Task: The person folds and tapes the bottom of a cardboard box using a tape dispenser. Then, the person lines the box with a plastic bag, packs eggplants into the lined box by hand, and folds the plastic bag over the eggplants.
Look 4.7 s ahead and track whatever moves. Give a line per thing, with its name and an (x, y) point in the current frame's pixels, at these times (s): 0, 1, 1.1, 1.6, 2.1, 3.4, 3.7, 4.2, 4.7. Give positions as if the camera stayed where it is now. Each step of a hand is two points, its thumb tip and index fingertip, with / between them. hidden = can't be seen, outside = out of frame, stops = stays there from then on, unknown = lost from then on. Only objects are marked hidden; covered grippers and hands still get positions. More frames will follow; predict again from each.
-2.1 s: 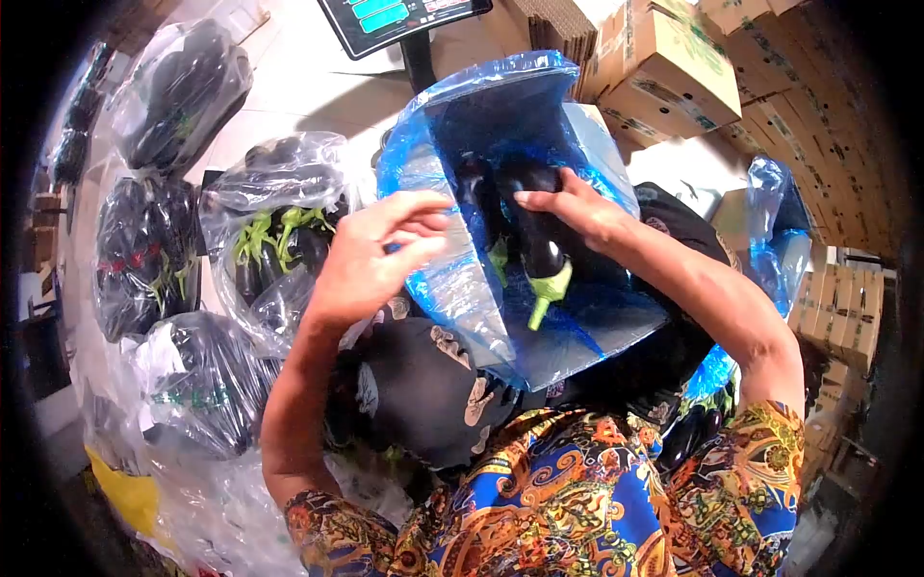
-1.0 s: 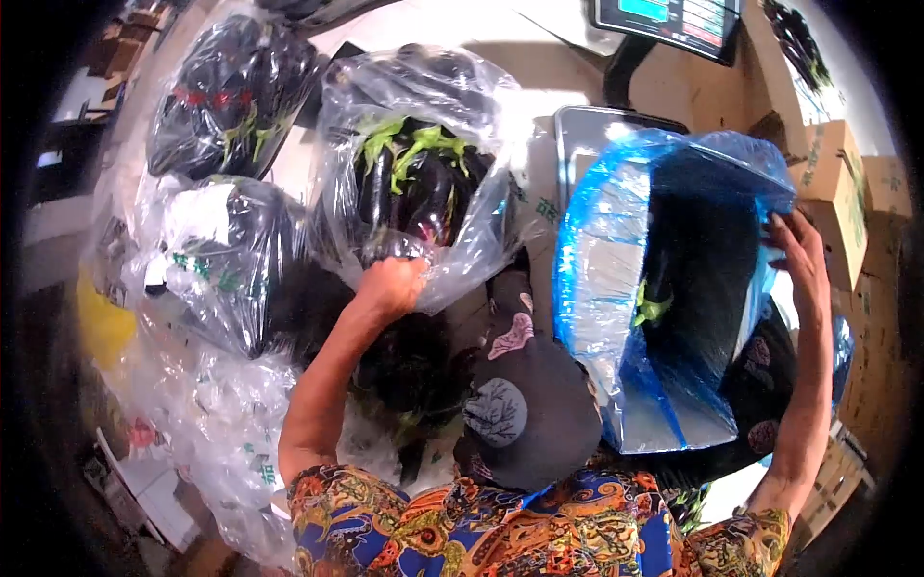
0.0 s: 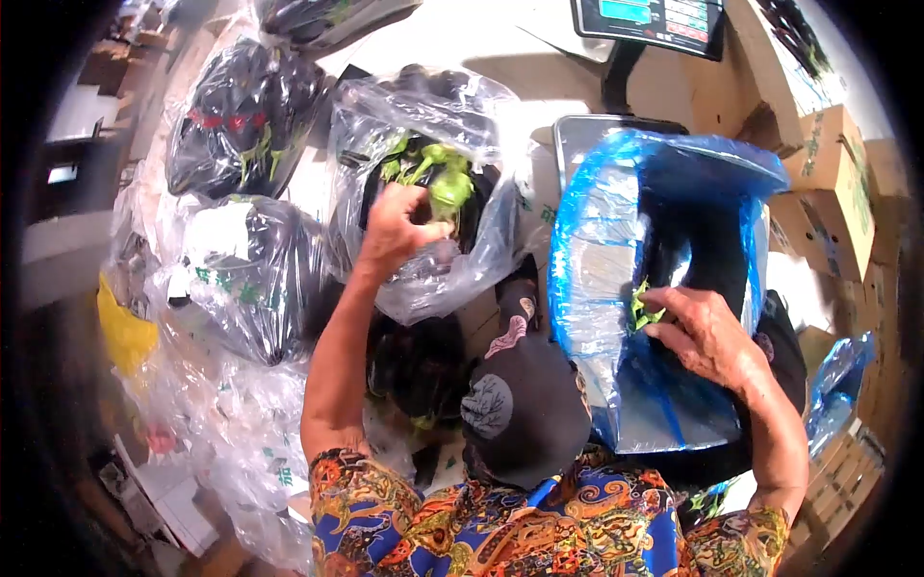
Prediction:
long-stemmed scarred eggplant: (433, 205) (724, 327) (727, 333) (743, 356) (868, 461) (681, 525) (678, 518) hidden hidden
thick eggplant with green stem: hidden hidden hidden hidden hidden hidden hidden (401, 199) (368, 207)
left hand: (442, 227)/(424, 198) (695, 246)/(678, 235) (689, 246)/(674, 229) (741, 237)/(723, 223) (822, 439)/(873, 372) (703, 367)/(717, 346) (712, 363)/(729, 333) (422, 238)/(411, 222) (392, 232)/(385, 230)
right hand: (657, 328)/(651, 301) (681, 349)/(685, 296) (682, 354)/(688, 298) (701, 368)/(689, 304) (809, 379)/(805, 330) (671, 508)/(683, 515) (658, 506)/(661, 508) (744, 437)/(744, 434) (808, 315)/(803, 299)

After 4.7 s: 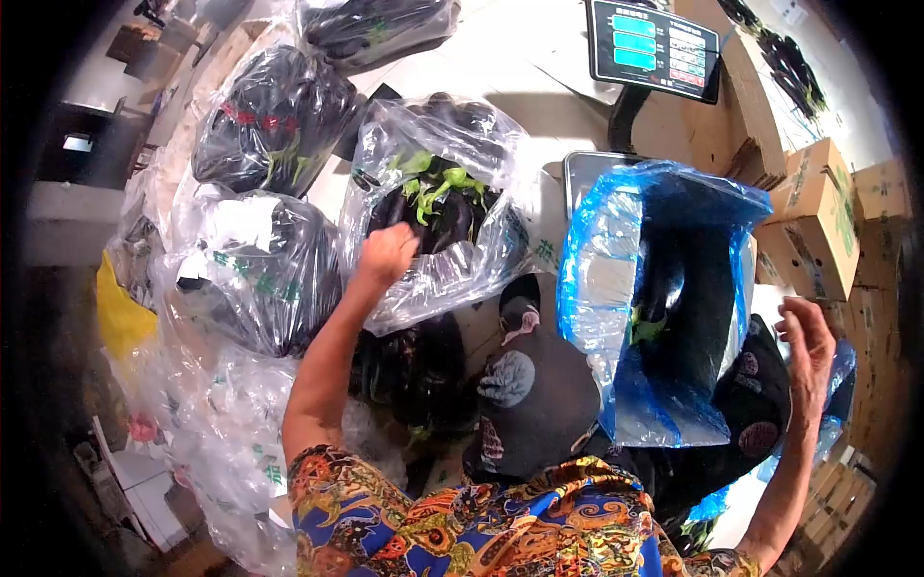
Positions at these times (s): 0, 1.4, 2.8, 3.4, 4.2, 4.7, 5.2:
thick eggplant with green stem: (393, 216) (684, 240) (696, 336) (667, 318) (676, 326) (682, 321) (695, 324)
left hand: (412, 242)/(405, 241) (705, 236)/(687, 167) (741, 283)/(690, 253) (677, 219)/(668, 232) (697, 243)/(687, 254) (705, 243)/(696, 241) (439, 226)/(433, 219)
right hand: (790, 318)/(785, 306) (752, 341)/(742, 304) (688, 350)/(686, 307) (665, 325)/(660, 302) (669, 315)/(696, 294) (674, 316)/(700, 275) (673, 310)/(679, 282)

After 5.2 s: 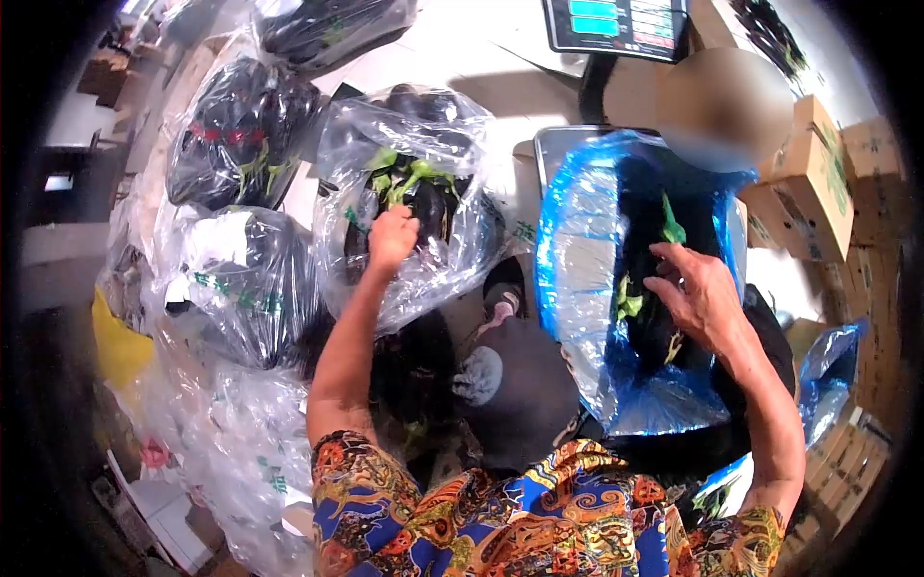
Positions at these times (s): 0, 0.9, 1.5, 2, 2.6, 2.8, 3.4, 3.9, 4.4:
large purple eggplant: (393, 209) (410, 183) (701, 321) (647, 304) (636, 300) stops
left hand: (411, 219)/(405, 212) (310, 177)/(323, 185) (611, 140)/(599, 145) (617, 215)/(612, 213) (596, 213)/(593, 212) (590, 214)/(589, 212) (412, 213)/(416, 209) (474, 260)/(470, 240) (483, 302)/(480, 283)
right hand: (654, 285)/(659, 254) (590, 268)/(590, 212) (716, 313)/(682, 263) (628, 286)/(664, 264) (609, 293)/(662, 239) (616, 302)/(664, 250) (688, 299)/(706, 284) (677, 300)/(682, 270) (662, 299)/(660, 270)

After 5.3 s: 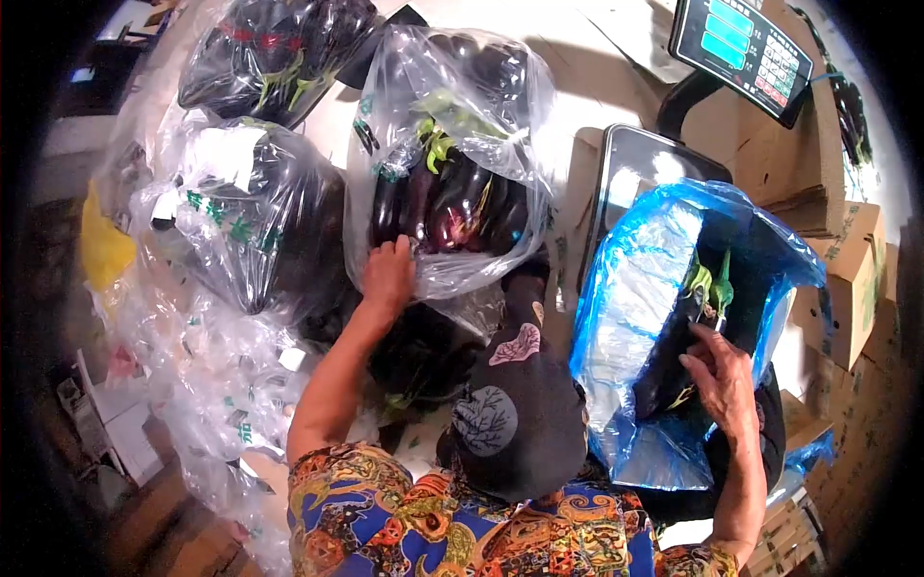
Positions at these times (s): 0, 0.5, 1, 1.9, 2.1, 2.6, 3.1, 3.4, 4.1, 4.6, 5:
clear plastic bag of eggplants: (450, 166) (454, 160) (454, 160) (454, 160) (454, 160) (454, 160) (454, 160) (454, 160) (454, 160) (453, 152) (441, 127)
curved scarred eggplant: (455, 205) (459, 203) (418, 250) (395, 365) stops
slender purple eggplant: (416, 199) (416, 199) (416, 199) (416, 199) (416, 199) (424, 189) (438, 207) (449, 238) (403, 298) (423, 238) (431, 155)
left hand: (414, 259)/(404, 228) (486, 226)/(451, 178) (387, 335)/(386, 262) (351, 377)/(349, 345) (398, 261)/(394, 235) (439, 231)/(407, 215) (434, 207)/(440, 209) (400, 237)/(457, 252) (395, 343)/(374, 294) (415, 276)/(403, 242) (443, 191)/(409, 164)
right hand: (689, 361)/(695, 329) (681, 365)/(690, 330) (679, 365)/(685, 332) (679, 365)/(686, 334) (679, 364)/(686, 332) (673, 375)/(683, 332) (722, 350)/(737, 320) (724, 351)/(738, 334) (627, 288)/(634, 241) (533, 124)/(535, 121) (521, 20)/(523, 47)

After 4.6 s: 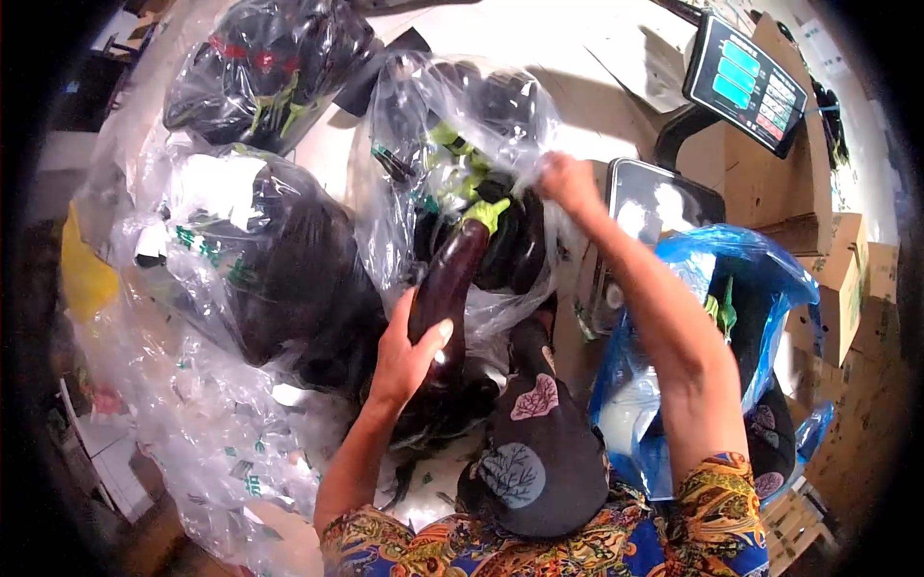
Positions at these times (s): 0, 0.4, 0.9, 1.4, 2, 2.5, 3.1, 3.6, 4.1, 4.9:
clear plastic bag of eggplants: (459, 188) (475, 171) (481, 170) (471, 163) (479, 154) (467, 176) (466, 186) (486, 211) (493, 199) (505, 197)
slender purple eggplant: (450, 286) (450, 195) (447, 182) stops
reddish-purple eggplant: hidden hidden (407, 111) (401, 93) (408, 152) (384, 265) (367, 343) stops
long eggplant with tan blemish: hidden hidden hidden hidden hidden (395, 187) (395, 187) (395, 187) (421, 203) (486, 208)
left hand: (446, 326)/(426, 289) (464, 234)/(424, 203) (391, 144)/(364, 125) (409, 118)/(383, 114) (403, 190)/(434, 181) (361, 320)/(329, 264) (347, 370)/(327, 336) (424, 307)/(402, 312) (423, 186)/(399, 171) (465, 233)/(465, 166)
right hand: (545, 161)/(545, 157) (575, 66)/(568, 92) (581, 34)/(562, 62) (598, 40)/(574, 62) (614, 58)/(589, 75) (608, 88)/(598, 99) (604, 178)/(602, 181) (630, 134)/(616, 148) (632, 138)/(615, 154) (655, 148)/(641, 152)

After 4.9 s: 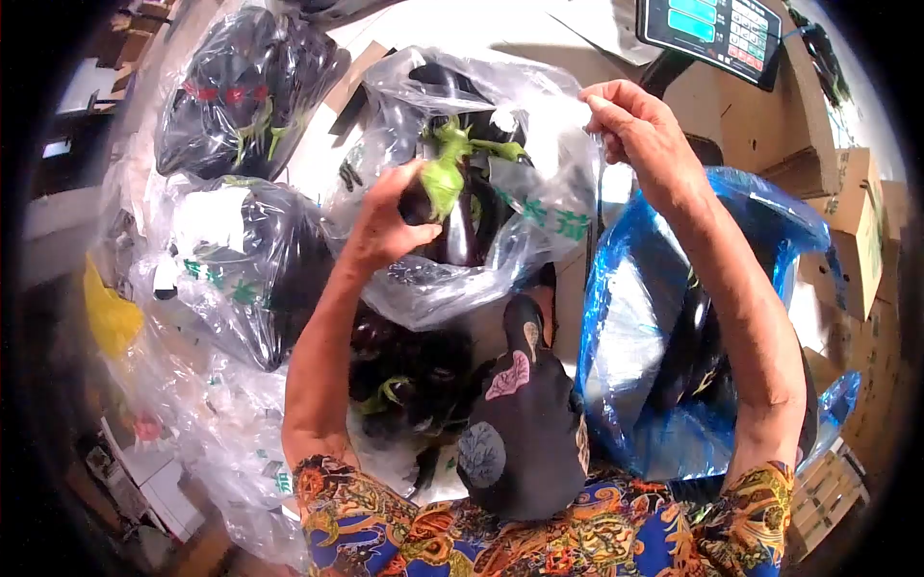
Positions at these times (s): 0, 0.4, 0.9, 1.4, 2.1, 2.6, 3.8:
clear plastic bag of eggplants: (469, 180) (475, 131) hidden hidden hidden hidden (488, 206)
long eggplant with tan blemish: (422, 199) (451, 211) hidden (719, 547) (677, 550) hidden hidden
left hand: (430, 223)/(417, 160) (256, 140)/(279, 34) unknown
right hand: (594, 100)/(584, 107) (676, 191)/(647, 186) unknown

